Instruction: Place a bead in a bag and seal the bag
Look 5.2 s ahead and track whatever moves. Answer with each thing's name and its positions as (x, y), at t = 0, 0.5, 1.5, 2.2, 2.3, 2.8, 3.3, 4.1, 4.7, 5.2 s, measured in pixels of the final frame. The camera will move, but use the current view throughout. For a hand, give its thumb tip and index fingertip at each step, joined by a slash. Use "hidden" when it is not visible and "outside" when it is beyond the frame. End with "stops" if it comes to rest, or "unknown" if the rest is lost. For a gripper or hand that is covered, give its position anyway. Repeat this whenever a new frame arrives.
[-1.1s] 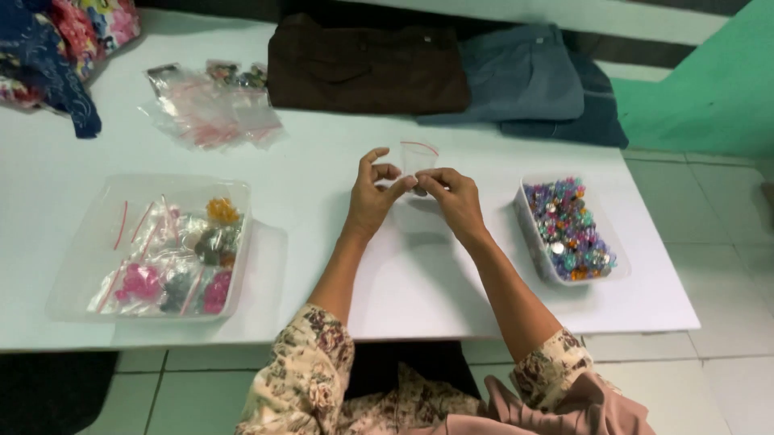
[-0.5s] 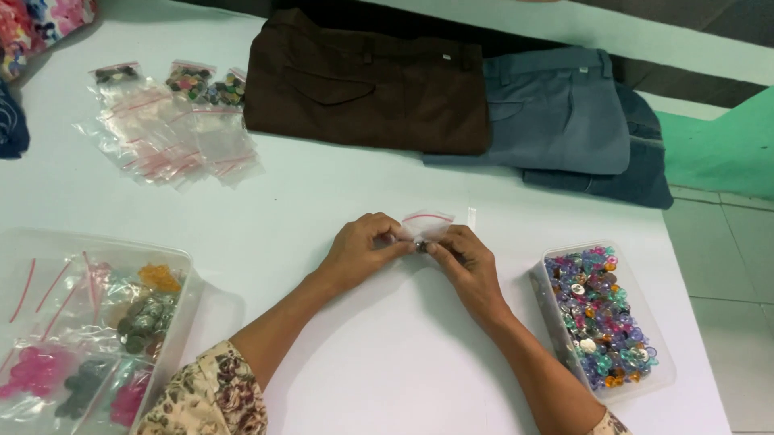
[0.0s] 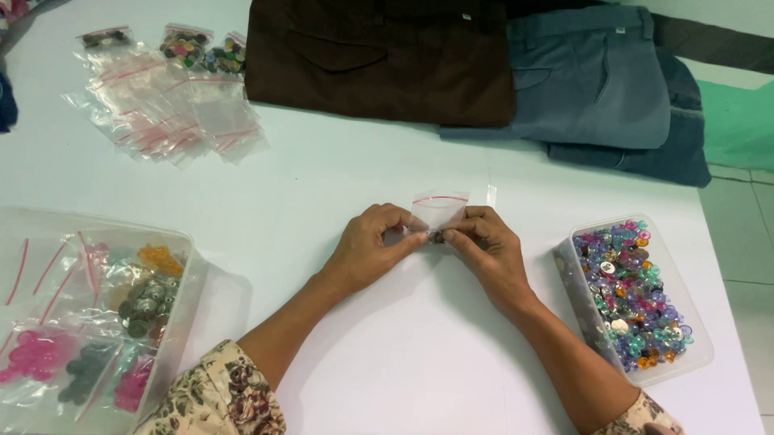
small clear zip bag with metallic beads: (439, 219) (442, 222) (452, 224) (447, 226) (447, 215) (449, 220) (447, 228) (461, 248) (458, 239) (450, 229)
left hand: (426, 239)/(419, 233) (435, 252)/(423, 235) (430, 264)/(434, 228) (434, 259)/(423, 247) (436, 257)/(425, 243) (435, 253)/(430, 239) (438, 250)/(422, 247) (442, 266)/(432, 262) (440, 256)/(435, 255) (438, 248)/(437, 251)
right hand: (446, 234)/(444, 232) (444, 245)/(442, 243) (439, 251)/(439, 244) (442, 250)/(446, 251) (446, 247)/(449, 250) (452, 239)/(448, 246) (440, 244)/(443, 243) (461, 241)/(463, 237) (458, 240)/(460, 238) (457, 240)/(455, 237)

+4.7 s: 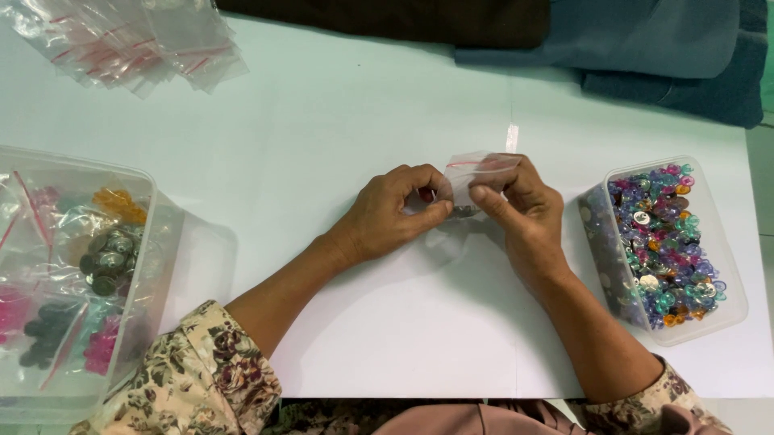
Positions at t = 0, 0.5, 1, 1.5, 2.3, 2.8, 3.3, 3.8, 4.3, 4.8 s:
small clear zip bag with metallic beads: (473, 187) (464, 175) (474, 192) (467, 193) (469, 193) (458, 212) (461, 216) (451, 204) (441, 186) (68, 263)
left hand: (452, 206)/(444, 206) (451, 197)/(448, 201) (454, 211)/(445, 210) (454, 194)/(449, 188) (453, 201)/(449, 200) (463, 211)/(459, 207) (457, 205)/(453, 207) (435, 175)/(432, 181) (409, 174)/(410, 175) outside
right hand: (473, 189)/(474, 186) (472, 188)/(469, 185) (474, 190)/(475, 186) (479, 194)/(478, 190) (491, 189)/(489, 185) (480, 203)/(479, 199) (457, 228)/(464, 207) (429, 232)/(433, 226) (449, 205)/(437, 192) (145, 271)/(116, 204)

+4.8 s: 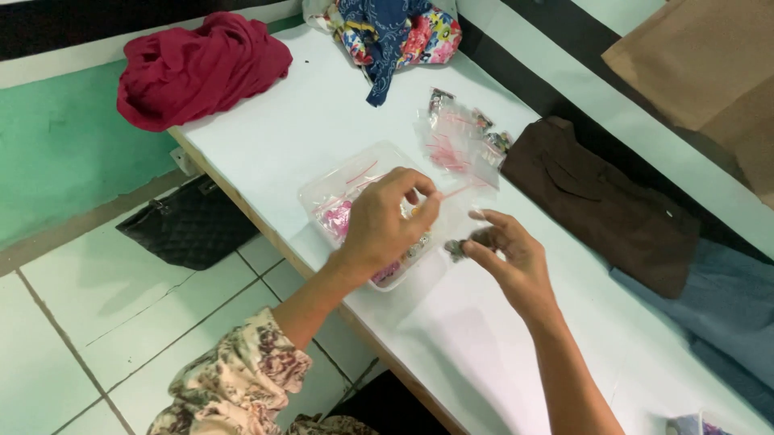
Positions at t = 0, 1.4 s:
left hand: (436, 199)/(430, 198) (476, 207)/(468, 188)
right hand: (465, 247)/(473, 213) (482, 203)/(482, 194)

